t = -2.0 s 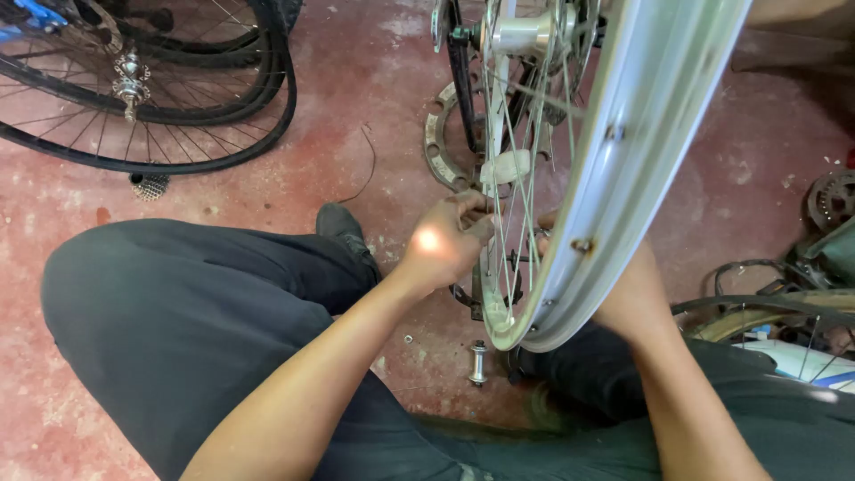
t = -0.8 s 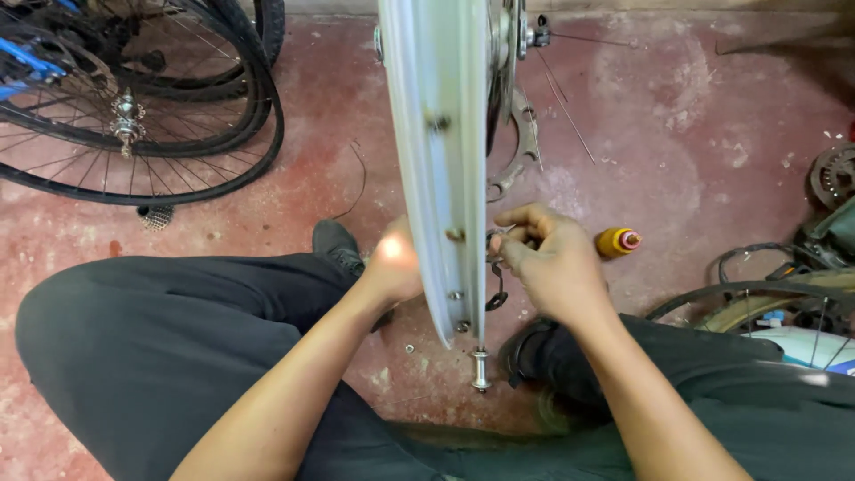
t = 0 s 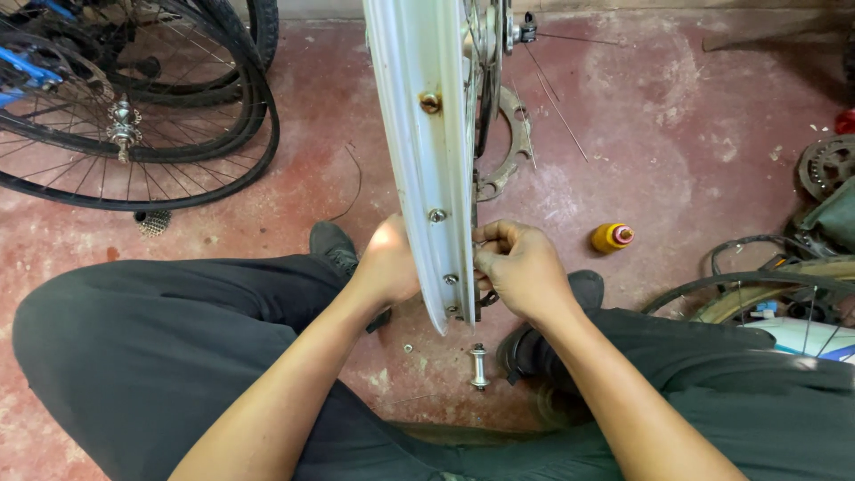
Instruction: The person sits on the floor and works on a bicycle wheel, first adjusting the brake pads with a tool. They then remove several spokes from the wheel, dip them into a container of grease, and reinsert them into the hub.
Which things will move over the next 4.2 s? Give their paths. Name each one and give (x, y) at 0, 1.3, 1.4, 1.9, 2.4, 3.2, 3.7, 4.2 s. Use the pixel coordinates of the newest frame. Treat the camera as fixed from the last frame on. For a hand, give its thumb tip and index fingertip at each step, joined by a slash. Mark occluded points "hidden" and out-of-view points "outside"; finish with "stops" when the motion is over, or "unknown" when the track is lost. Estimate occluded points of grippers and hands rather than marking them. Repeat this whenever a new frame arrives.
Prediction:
silver bicycle wheel: (444, 114) (458, 112) (462, 113) (457, 115) (474, 109) stops
left hand: (408, 237)/(406, 247) (455, 255)/(450, 255) (462, 250)/(458, 258) (453, 257)/(455, 246) (450, 244)/(451, 250) (455, 249)/(452, 250) stops
right hand: (478, 260)/(474, 243) (473, 283)/(468, 258) (477, 280)/(474, 256) (474, 257)/(494, 268) (478, 264)/(489, 270) (484, 264)/(493, 267) (485, 266)/(495, 269) (490, 263)/(500, 264)

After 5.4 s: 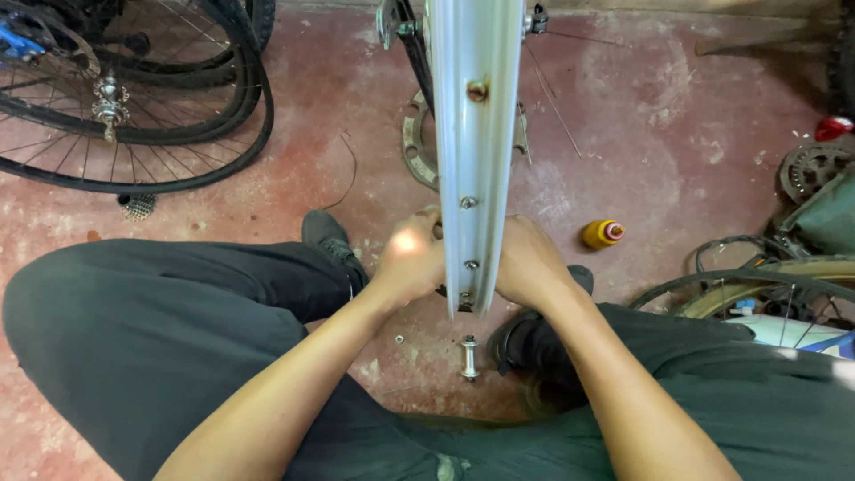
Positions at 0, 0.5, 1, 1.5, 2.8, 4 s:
silver bicycle wheel: (476, 104) (470, 107) (469, 104) (455, 107) stops
left hand: (468, 229)/(455, 245) (470, 225)/(461, 223) (464, 222)/(468, 227) (460, 224)/(453, 234) (443, 184)/(438, 188) (458, 207)/(457, 224)
right hand: (480, 251)/(488, 253) (484, 252)/(492, 255) (480, 253)/(481, 252) (528, 209)/(523, 198) (527, 209)/(520, 200) (524, 207)/(516, 196)

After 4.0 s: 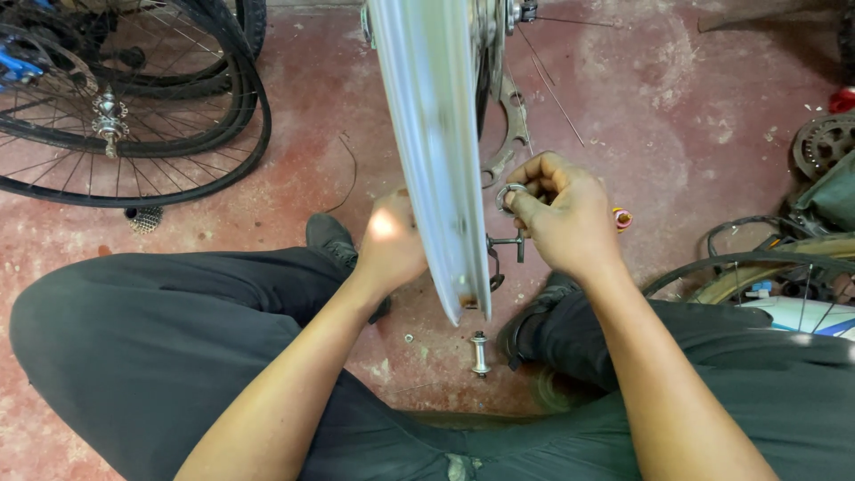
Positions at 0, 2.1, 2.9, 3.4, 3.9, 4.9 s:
silver bicycle wheel: (438, 104) (393, 105) (401, 125) (399, 127) (397, 129) hidden
bunch of loose metal spokes: (552, 75) (538, 57) (528, 51) (513, 51) (545, 52) (543, 61)
left hand: (450, 205)/(450, 222) (417, 225)/(441, 248) (422, 248)/(443, 260) unknown
right hand: (519, 200)/(511, 189) (532, 138)/(537, 134) (527, 117)/(538, 120) (502, 118)/(510, 120) (538, 113)/(544, 113) (538, 97)/(548, 103)

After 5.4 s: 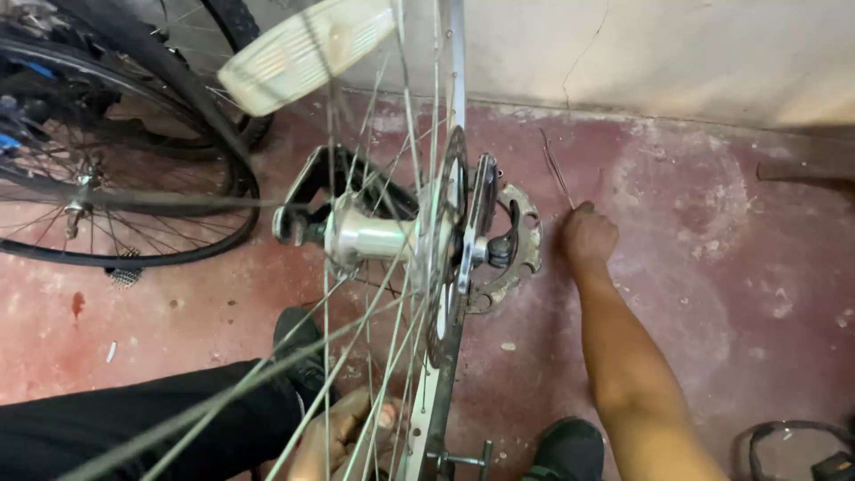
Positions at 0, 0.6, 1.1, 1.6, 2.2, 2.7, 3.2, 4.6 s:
silver bicycle wheel: hidden (353, 261) (230, 434) outside stops
bunch of loose metal spokes: (566, 190) (570, 211) hidden outside outside outside outside outside
right hand: (584, 216)/(588, 214) (559, 229)/(550, 227) outside outside outside outside outside outside

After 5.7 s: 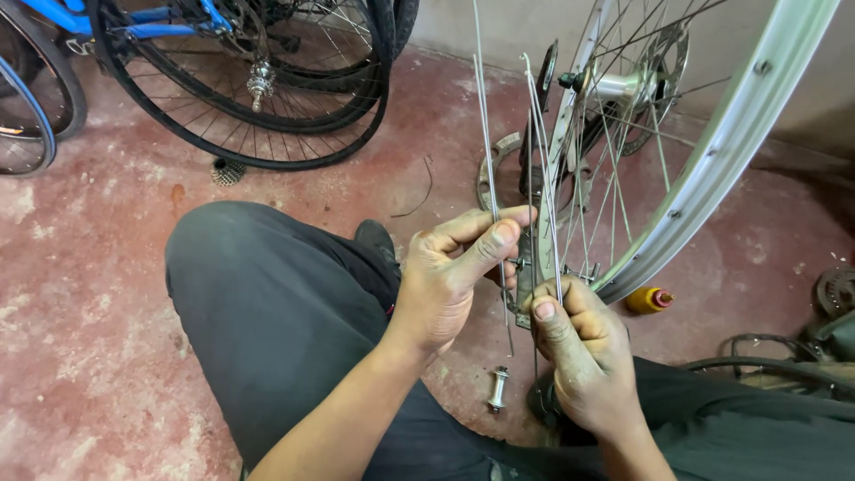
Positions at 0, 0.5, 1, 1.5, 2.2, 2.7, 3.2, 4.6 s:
bunch of loose metal spokes: (532, 207) (533, 207) (524, 197) (518, 197) (501, 212) (450, 253) (476, 225) (505, 216)
left hand: (510, 234)/(528, 218) (519, 243)/(533, 216) (529, 246)/(545, 227) (507, 227)/(544, 221) (479, 211)/(512, 219) (366, 157)/(394, 144) (385, 154)/(421, 128) (468, 200)/(485, 183)
right hand: (541, 302)/(532, 314) (528, 305)/(519, 313) (524, 309)/(513, 301) (518, 311)/(510, 314) (506, 321)/(496, 319) (485, 336)/(500, 351) (506, 324)/(507, 330) (520, 313)/(510, 319)

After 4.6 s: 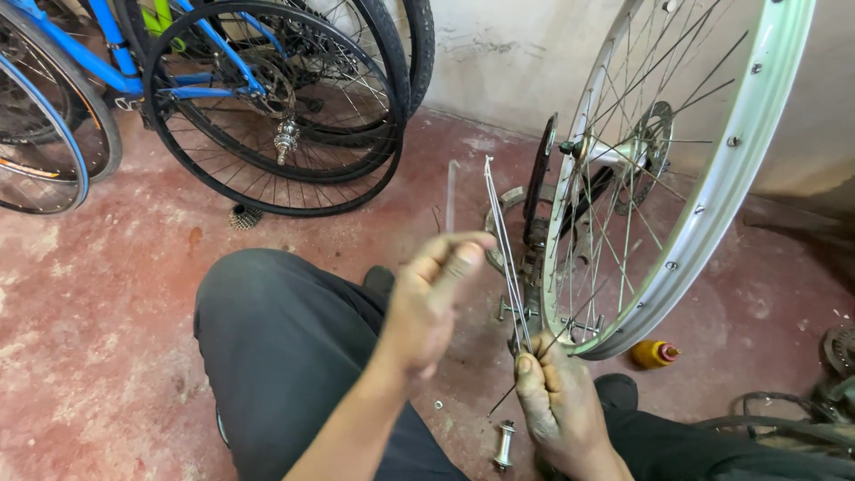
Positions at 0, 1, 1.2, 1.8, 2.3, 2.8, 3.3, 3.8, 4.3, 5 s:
bunch of loose metal spokes: (509, 270) (473, 289) (468, 283) (489, 252) (514, 242) (536, 237) (542, 230) (555, 234) (526, 234) (458, 249)
single metal spoke: hidden hidden hidden (450, 227) (456, 264) (443, 241) (455, 258) (465, 265) hidden hidden
left hand: (475, 258)/(491, 242) (492, 259)/(479, 315) (485, 252)/(472, 308) (423, 233)/(473, 249) (452, 235)/(467, 210) (429, 222)/(437, 196) (446, 227)/(457, 209) (461, 238)/(475, 223) (477, 332)/(463, 331) (459, 247)/(473, 238)
right hand: (524, 364)/(515, 370) (496, 382)/(487, 406) (490, 375)/(484, 407) (513, 364)/(499, 386) (533, 354)/(513, 379) (549, 354)/(523, 377) (549, 368)/(525, 391) (556, 389)/(526, 411) (536, 356)/(517, 383) (549, 338)/(494, 374)

